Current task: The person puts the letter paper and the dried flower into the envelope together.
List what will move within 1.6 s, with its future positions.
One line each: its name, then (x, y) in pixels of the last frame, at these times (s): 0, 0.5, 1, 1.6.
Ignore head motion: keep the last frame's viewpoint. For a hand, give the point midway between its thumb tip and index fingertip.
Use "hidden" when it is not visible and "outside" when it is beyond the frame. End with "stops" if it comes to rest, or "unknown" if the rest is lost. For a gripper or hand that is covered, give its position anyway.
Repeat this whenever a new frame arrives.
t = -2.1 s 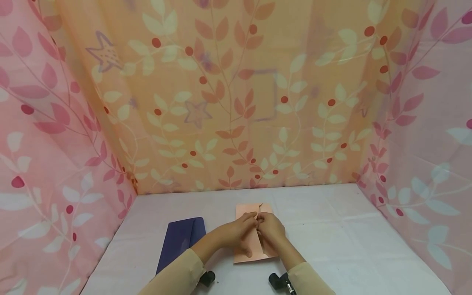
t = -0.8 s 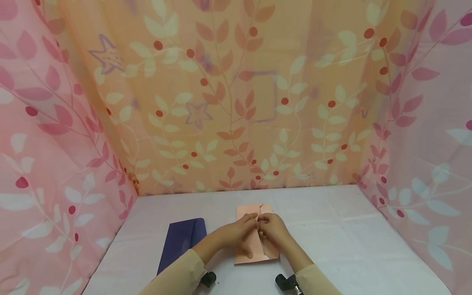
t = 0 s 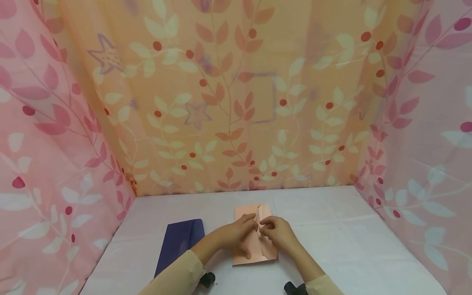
right hand: (260, 229) (268, 232) (271, 235) (272, 238)

